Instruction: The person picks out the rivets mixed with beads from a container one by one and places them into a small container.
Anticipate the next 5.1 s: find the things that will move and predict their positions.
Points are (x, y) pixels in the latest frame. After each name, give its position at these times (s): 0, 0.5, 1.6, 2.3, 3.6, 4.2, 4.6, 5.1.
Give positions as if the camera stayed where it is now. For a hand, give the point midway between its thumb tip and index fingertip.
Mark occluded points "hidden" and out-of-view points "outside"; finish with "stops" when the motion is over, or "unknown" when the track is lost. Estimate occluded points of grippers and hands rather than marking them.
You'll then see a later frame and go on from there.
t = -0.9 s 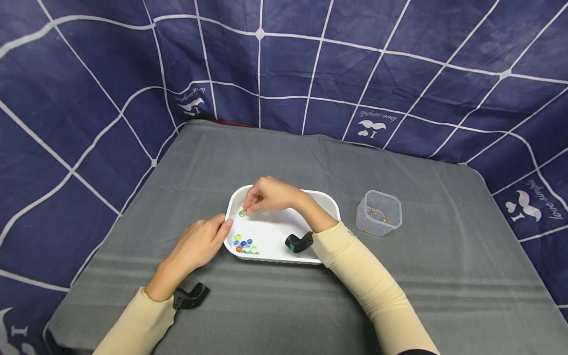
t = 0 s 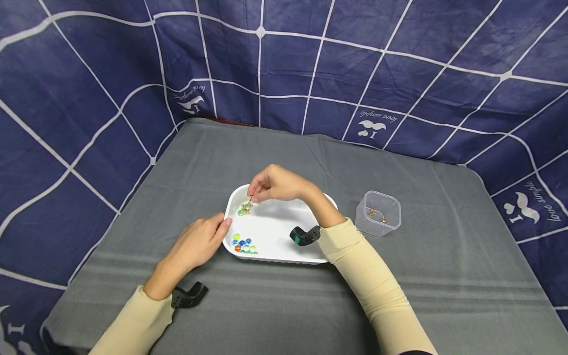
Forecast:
small gold rivet: (250, 198) (253, 194) (279, 192) (299, 190) (336, 195) (350, 194) (359, 192) (376, 189)
right hand: (247, 201) (251, 197) (277, 195) (297, 192) (336, 197) (350, 195) (360, 193) (378, 189)

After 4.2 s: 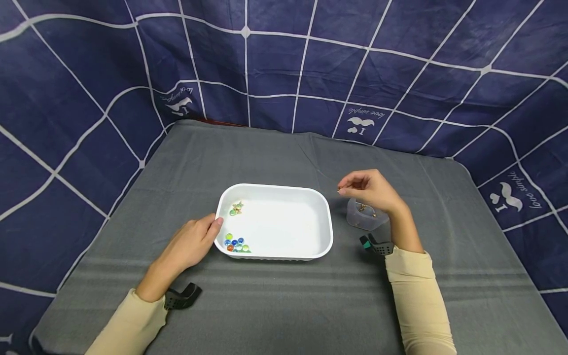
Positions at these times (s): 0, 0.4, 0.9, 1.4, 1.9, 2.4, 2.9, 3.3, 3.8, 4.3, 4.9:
small gold rivet: (338, 190) (347, 188) (364, 184) (374, 181) hidden hidden hidden hidden hidden hidden hidden
right hand: (339, 191) (348, 188) (366, 184) (377, 183) (381, 180) (378, 179) (373, 180) (368, 181) (358, 180) (350, 177) (338, 176)

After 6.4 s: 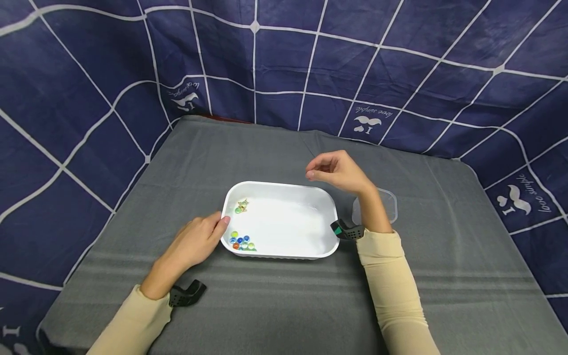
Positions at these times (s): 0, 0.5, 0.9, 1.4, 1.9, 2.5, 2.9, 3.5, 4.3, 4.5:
right hand: (306, 175) (290, 175) (280, 177) (270, 176) (261, 177) (251, 182) (243, 195) (241, 210) stops

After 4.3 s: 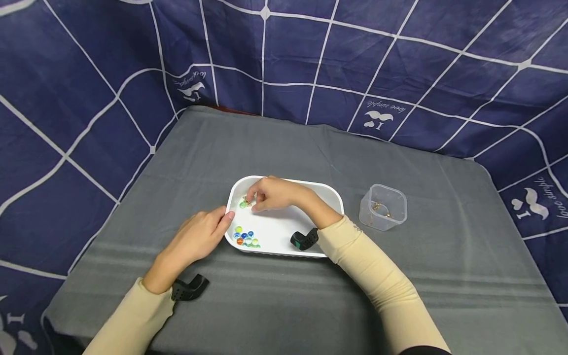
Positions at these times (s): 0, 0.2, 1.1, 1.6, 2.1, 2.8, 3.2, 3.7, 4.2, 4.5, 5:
small gold rivet: hidden hidden hidden hidden hidden hidden (251, 199) (255, 192) (259, 184) (261, 182) (267, 180)
right hand: (245, 209) (246, 210) (247, 211) (248, 211) (251, 209) (251, 206) (250, 202) (253, 194) (256, 186) (257, 183) (264, 181)

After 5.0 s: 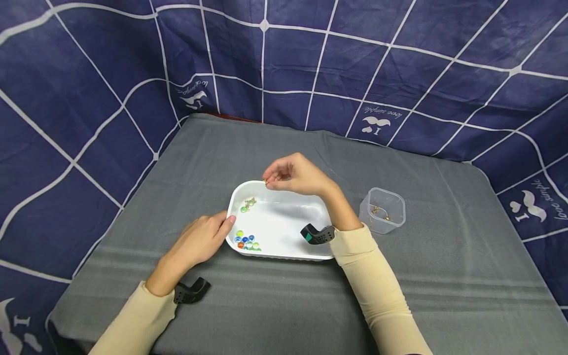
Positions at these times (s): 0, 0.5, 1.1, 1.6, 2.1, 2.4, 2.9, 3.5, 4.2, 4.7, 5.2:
small gold rivet: (266, 183) (275, 184) (293, 187) (308, 180) (326, 174) (335, 171) (353, 168) (360, 172) (380, 180) (394, 180) (401, 178)
right hand: (263, 184) (272, 186) (290, 188) (307, 181) (324, 177) (334, 174) (353, 171) (361, 174) (381, 183) (394, 183) (403, 181)

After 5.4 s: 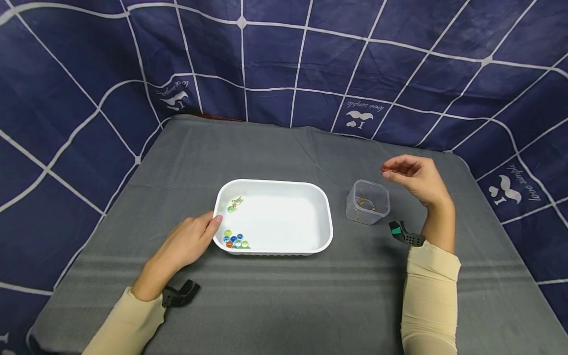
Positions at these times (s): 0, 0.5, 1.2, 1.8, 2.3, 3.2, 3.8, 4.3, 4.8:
right hand: (385, 172) (380, 172) (366, 172) (354, 169) (340, 166) (308, 167) (292, 165) (278, 165) (260, 168)

